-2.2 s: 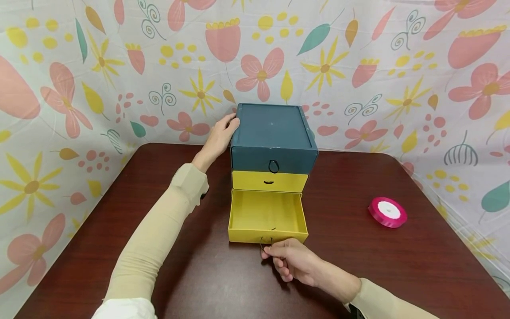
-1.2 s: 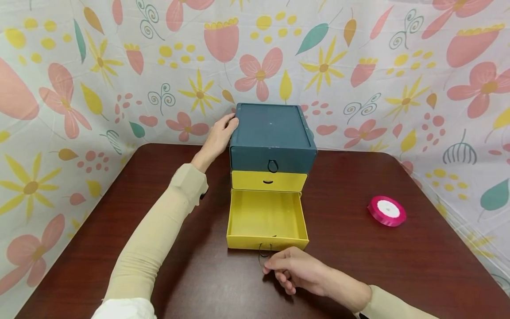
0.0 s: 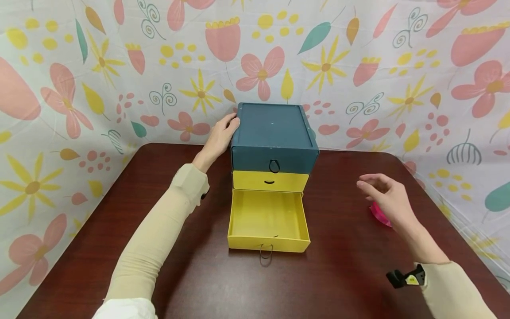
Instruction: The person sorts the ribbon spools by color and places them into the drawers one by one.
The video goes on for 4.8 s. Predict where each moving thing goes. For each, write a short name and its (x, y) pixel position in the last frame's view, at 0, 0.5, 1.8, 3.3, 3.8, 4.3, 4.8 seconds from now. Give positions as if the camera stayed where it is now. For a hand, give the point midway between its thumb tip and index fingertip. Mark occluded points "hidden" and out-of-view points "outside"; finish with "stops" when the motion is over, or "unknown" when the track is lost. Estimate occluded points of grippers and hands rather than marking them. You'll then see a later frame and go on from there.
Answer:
pink ribbon spool with white center: (384, 214) (384, 214) (387, 211) (346, 203) (327, 204) (305, 208) (285, 212)
right hand: (367, 182) (388, 184) (390, 206) (348, 201) (330, 203) (307, 208) (287, 214)

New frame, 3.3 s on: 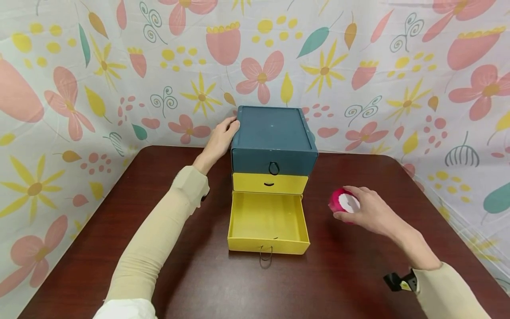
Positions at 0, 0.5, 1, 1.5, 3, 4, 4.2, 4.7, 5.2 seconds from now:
pink ribbon spool with white center: (345, 204) (326, 205) (305, 209) (285, 213) (272, 222) (272, 222) (272, 222) (273, 218) (273, 213)
right hand: (347, 203) (329, 204) (307, 209) (286, 215) (280, 222) (272, 263) (272, 261) (272, 254) (273, 246)

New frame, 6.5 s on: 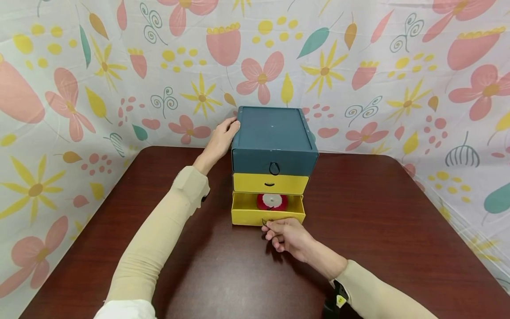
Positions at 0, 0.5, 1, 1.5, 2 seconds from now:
right hand: (272, 228) (272, 222) (272, 216) (272, 211) unknown

